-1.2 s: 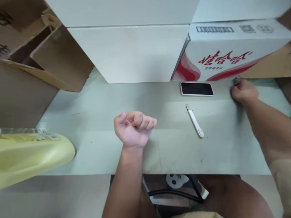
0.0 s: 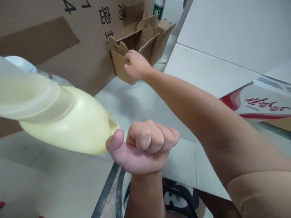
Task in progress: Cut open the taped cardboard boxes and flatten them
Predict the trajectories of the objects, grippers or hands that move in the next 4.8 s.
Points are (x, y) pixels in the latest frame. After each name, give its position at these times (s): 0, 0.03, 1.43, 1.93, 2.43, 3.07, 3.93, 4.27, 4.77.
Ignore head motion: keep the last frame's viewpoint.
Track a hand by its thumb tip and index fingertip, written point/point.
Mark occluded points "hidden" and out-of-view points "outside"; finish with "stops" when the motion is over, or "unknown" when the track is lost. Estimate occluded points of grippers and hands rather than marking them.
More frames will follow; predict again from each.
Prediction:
small taped cardboard box: (132, 58) (132, 59) hidden hidden outside hidden outside outside outside
left hand: (116, 121)/(138, 145) (115, 123)/(137, 146) (238, 128)/(237, 134) (233, 138)/(236, 128) (232, 129)/(232, 121) (251, 135)/(241, 130) unknown
right hand: (129, 53)/(128, 66) (131, 56)/(129, 66) (290, 183)/(290, 187) (274, 175)/(286, 168) (271, 179)/outside (277, 184)/(261, 167) (271, 184)/(271, 160) (245, 168)/(258, 150) (259, 181)/(246, 153)

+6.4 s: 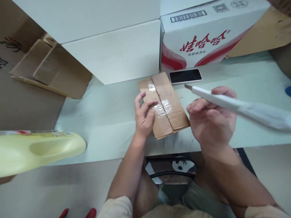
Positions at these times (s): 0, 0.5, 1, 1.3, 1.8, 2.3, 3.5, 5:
small taped cardboard box: (164, 105) (161, 106) (161, 105) (160, 105) (160, 105) (160, 105) (161, 102) (173, 90)
white utility knife: (236, 106) (187, 126) (177, 134) (179, 134) (181, 135) (188, 138) (193, 105) hidden
left hand: (154, 110)/(157, 103) (153, 111)/(157, 104) (154, 110)/(157, 104) (154, 110)/(157, 104) (155, 110)/(157, 104) (154, 110)/(157, 104) (169, 127)/(156, 95) (145, 103)/(146, 105)
right hand: (205, 112)/(202, 98) (175, 119)/(179, 122) (169, 124)/(172, 131) (170, 124)/(173, 132) (172, 125)/(174, 133) (175, 129)/(181, 138) (188, 108)/(186, 101) (176, 115)/(174, 105)

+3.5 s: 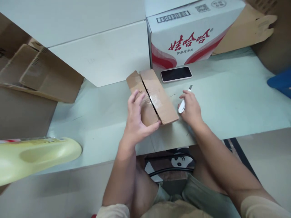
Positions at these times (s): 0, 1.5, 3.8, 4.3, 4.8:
small taped cardboard box: (152, 100) (167, 88) (158, 110) (154, 109) (151, 94)
left hand: (162, 123)/(146, 93) (138, 102)/(139, 104) (128, 104)/(129, 107) (127, 102)/(132, 104) unknown
right hand: (180, 104)/(178, 98) (168, 112)/(167, 102) (217, 97)/(184, 107) (222, 89)/(204, 88) (186, 104)/(182, 105)

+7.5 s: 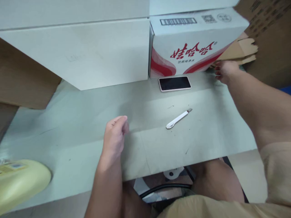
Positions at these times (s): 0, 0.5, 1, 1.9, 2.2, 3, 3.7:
open cardboard box with tabbed flaps: (27, 79) (27, 79) (27, 79) (121, 86) (153, 76) (157, 90) (144, 119)
open cardboard box with tabbed flaps: hidden (24, 43) (24, 43) outside (50, 120) (21, 128) (21, 128)
left hand: (128, 118)/(118, 132) (44, 156)/(51, 176) outside/(9, 198) unknown
right hand: (219, 65)/(211, 70) (164, 97)/(169, 98) (9, 103)/outside outside/(22, 85) (48, 98)/(67, 101) (150, 121)/(152, 122) (183, 147)/(175, 140)

